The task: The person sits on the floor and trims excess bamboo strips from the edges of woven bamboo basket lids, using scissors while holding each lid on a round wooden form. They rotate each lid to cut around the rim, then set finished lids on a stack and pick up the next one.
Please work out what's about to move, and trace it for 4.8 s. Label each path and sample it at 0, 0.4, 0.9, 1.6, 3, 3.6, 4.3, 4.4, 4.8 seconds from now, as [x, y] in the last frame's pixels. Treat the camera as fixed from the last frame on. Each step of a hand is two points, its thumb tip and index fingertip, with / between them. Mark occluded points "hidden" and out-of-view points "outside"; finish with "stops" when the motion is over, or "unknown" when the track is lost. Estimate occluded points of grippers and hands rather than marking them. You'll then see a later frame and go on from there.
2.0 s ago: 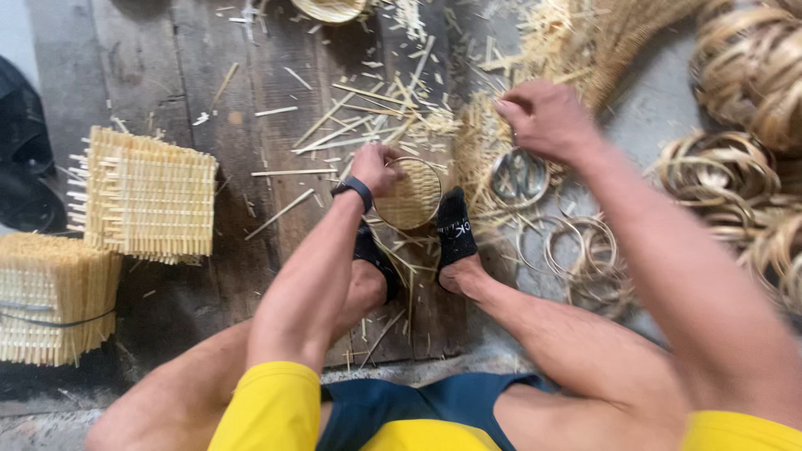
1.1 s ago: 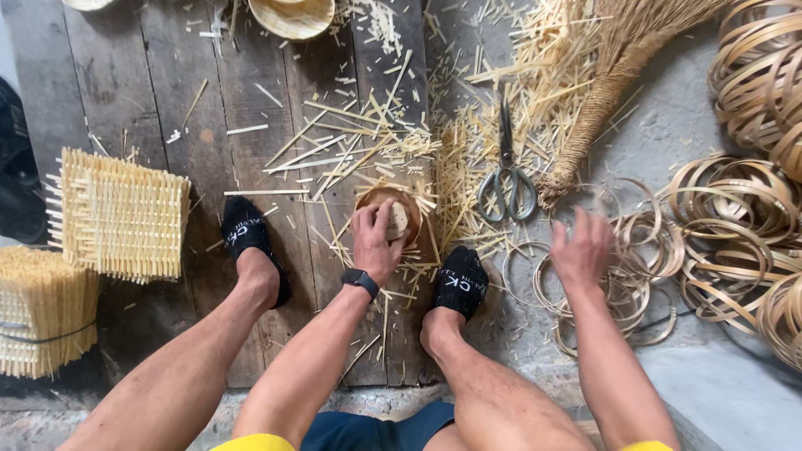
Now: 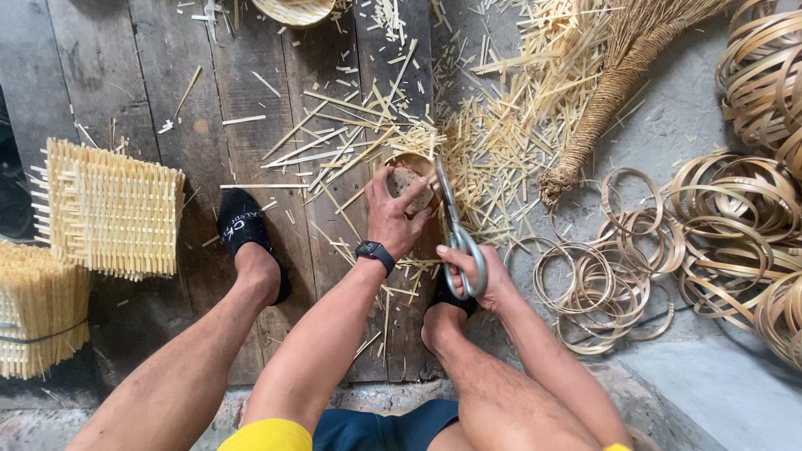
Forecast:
large metal scissors: [455, 232] [499, 225] [495, 205] [478, 199] [459, 193] [466, 193] [460, 191] [456, 191] [451, 194]
round wooden form with block handle: [409, 185] [413, 192] [411, 189] [410, 193] [401, 198] [400, 199] [400, 200] [404, 203] [402, 210]
round woven bamboo lid: [409, 187] [413, 193] [411, 190] [410, 194] [401, 198] [400, 199] [400, 200] [404, 203] [402, 210]
left hand: [424, 215]/[426, 182] [427, 219]/[399, 168] [404, 218]/[416, 173] [418, 211]/[386, 164] [414, 222]/[398, 179] [403, 228]/[411, 182] [408, 225]/[394, 175] [407, 231]/[411, 181] [395, 236]/[421, 198]
right hand: [448, 245]/[454, 255] [493, 242]/[521, 234] [509, 214]/[523, 215] [496, 210]/[508, 206] [476, 210]/[494, 202] [498, 197]/[501, 199] [483, 205]/[499, 196] [474, 209]/[494, 197] [475, 209]/[494, 199]

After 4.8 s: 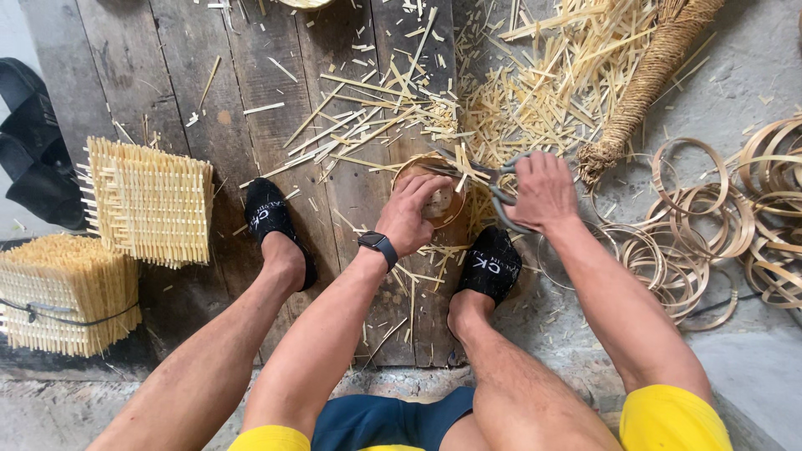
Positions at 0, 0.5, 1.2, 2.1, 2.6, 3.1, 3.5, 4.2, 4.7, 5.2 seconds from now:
large metal scissors: [479, 174] [490, 172] [497, 168] [537, 143] stops
round wooden form with block handle: [427, 193] [425, 193] [420, 193] [424, 207] [435, 229] [428, 225] [434, 225] [426, 214] [443, 209] [438, 206]
round woven bamboo lid: [427, 193] [424, 193] [418, 193] [423, 204] [436, 214] [428, 228] [431, 226] [422, 216] [434, 201] [430, 195]
left hand: [421, 220]/[447, 181] [439, 218]/[447, 193] [419, 228]/[438, 210] [409, 174]/[412, 164] [425, 193]/[424, 185] [406, 229]/[413, 228] [414, 234]/[415, 226] [414, 232]/[414, 222] [435, 193]/[431, 188] [417, 175]/[418, 180]
right hand: [507, 189]/[528, 178] [498, 192]/[529, 174] [514, 187]/[537, 178] [504, 186]/[522, 159] [457, 204]/[458, 193] [467, 211]/[463, 212] [463, 217]/[467, 217] [457, 222]/[462, 222] [428, 227]/[455, 223] [426, 222]/[453, 216]

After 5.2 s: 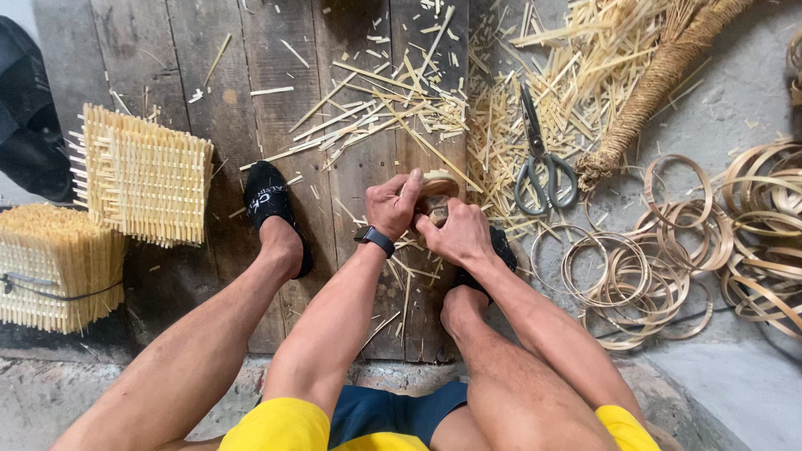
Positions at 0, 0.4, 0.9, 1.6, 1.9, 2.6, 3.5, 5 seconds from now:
round wooden form with block handle: [436, 204] [469, 214] [469, 230] [463, 232] [441, 201] [423, 184] [415, 187] hidden
round woven bamboo lid: [434, 190] [399, 198] [384, 201] outside stops
square woven bamboo mat: hidden hidden hidden hidden hidden [139, 164] [227, 95] [399, 196]
square woven bamboo mat: hidden hidden hidden hidden hidden hidden [289, 146] [270, 148]
left hand: [419, 172]/[418, 177] [378, 154]/[391, 163] [372, 162]/[382, 170] [349, 16]/[359, 37] [423, 168]/[429, 185] [185, 170]/[184, 166] [246, 126]/[240, 107] [340, 174]/[314, 157]
right hand: [424, 219]/[450, 215] [487, 221]/[476, 210] [489, 233]/[479, 245] [475, 232]/[469, 242] [475, 217]/[458, 192] [453, 201]/[451, 193] [465, 203]/[457, 201] [638, 193]/[644, 195]

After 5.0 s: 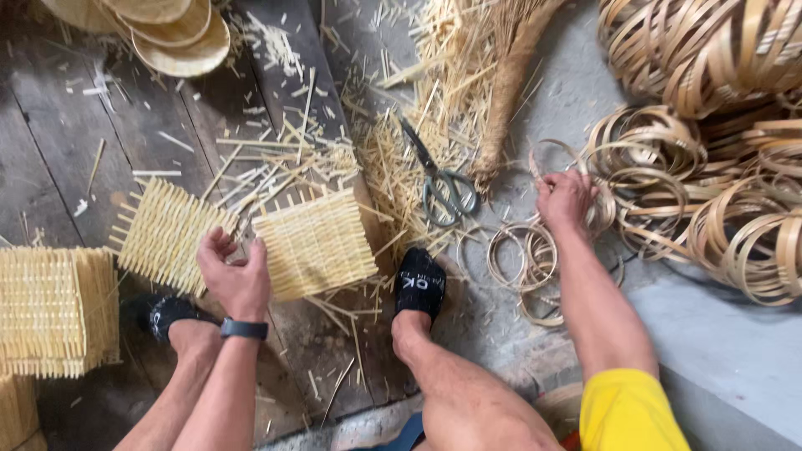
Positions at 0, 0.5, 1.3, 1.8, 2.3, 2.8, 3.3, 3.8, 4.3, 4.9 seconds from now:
thin bamboo ring: [558, 169] [380, 224] [365, 290] [329, 220] [330, 232] [343, 220] [336, 219] [342, 225] [345, 228] [352, 236]
left hand: [260, 240]/[229, 231] [347, 201]/[366, 202] [271, 195]/[299, 250] [258, 182]/[272, 203] [267, 181]/[274, 206] [304, 222]/[301, 219] [300, 223]/[294, 220] [307, 225]/[301, 221] [310, 230]/[302, 224] [336, 194]/[336, 193]
right hand: [536, 181]/[542, 181] [372, 240]/[373, 186] [312, 245]/[322, 241] [371, 154]/[370, 188] [366, 171]/[370, 199] [373, 206]/[377, 196] [367, 206]/[371, 197] [373, 208]/[377, 203] [372, 210]/[379, 204] [357, 261]/[360, 279]

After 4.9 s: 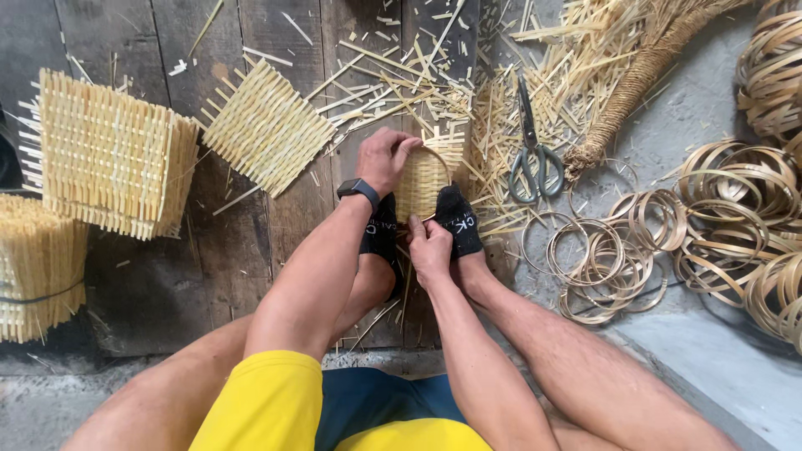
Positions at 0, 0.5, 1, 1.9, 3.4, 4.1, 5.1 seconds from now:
large metal scissors: [530, 145] [530, 145] [530, 145] [534, 235] [476, 169] [480, 169] [480, 160]
round wooden form with block handle: hidden hidden [422, 126] [395, 185] [424, 171] [418, 171] [415, 176]
square woven bamboo mat: [420, 183] [416, 183] [448, 156] [425, 177] [451, 164] [445, 165] [443, 168]
thin bamboo ring: [416, 184] [414, 192] [429, 137] [395, 186] [422, 171] [416, 171] [414, 175]
left hand: [418, 137]/[417, 136] [423, 135]/[411, 145] [413, 171]/[410, 173] [418, 199]/[405, 153] [435, 199]/[430, 145] [423, 198]/[416, 150] [402, 204]/[430, 168]
right hand: [411, 211]/[407, 229] [435, 159]/[441, 172] [589, 146]/[594, 144] [539, 242]/[528, 238] [502, 171]/[512, 173] [498, 176]/[508, 172] [499, 166]/[510, 173]

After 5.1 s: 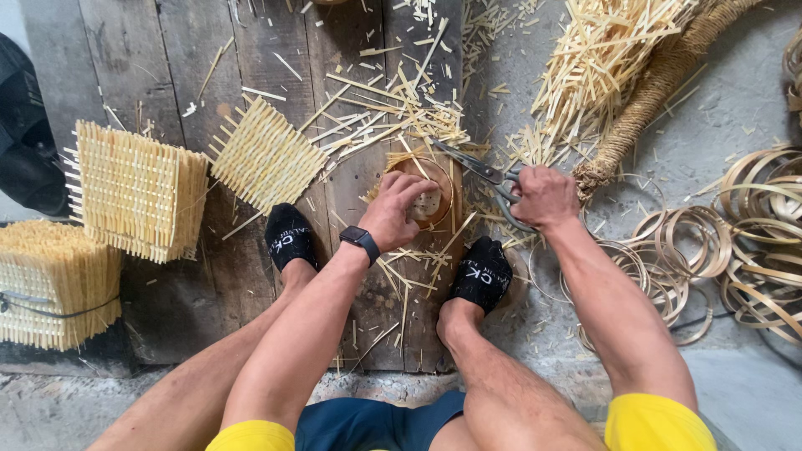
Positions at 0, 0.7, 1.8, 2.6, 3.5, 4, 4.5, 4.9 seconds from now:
large metal scissors: [491, 175] [480, 181] [480, 186] [507, 167] [529, 155] stops
round wooden form with block handle: [420, 195] [414, 190] [420, 195] [417, 202] [427, 213] [422, 216] [443, 207] [453, 218]
square woven bamboo mat: [419, 194] [413, 187] [420, 195] [417, 199] [427, 217] [422, 218] [440, 195] [420, 202]
thin bamboo ring: [419, 194] [413, 187] [420, 195] [417, 199] [427, 217] [422, 218] [440, 195] [420, 202]
left hand: [408, 223]/[434, 187] [429, 215]/[417, 166] [409, 215]/[435, 177] [405, 227]/[434, 190] [406, 177]/[407, 173] [403, 221]/[410, 225] [423, 194]/[424, 191] [410, 161]/[416, 165]
right hand: [515, 180]/[527, 187] [496, 198]/[521, 186] [512, 191]/[520, 192] [515, 188]/[543, 188] [459, 208]/[456, 207] [450, 215]/[451, 218] [428, 227]/[455, 207] [457, 218]/[458, 214]

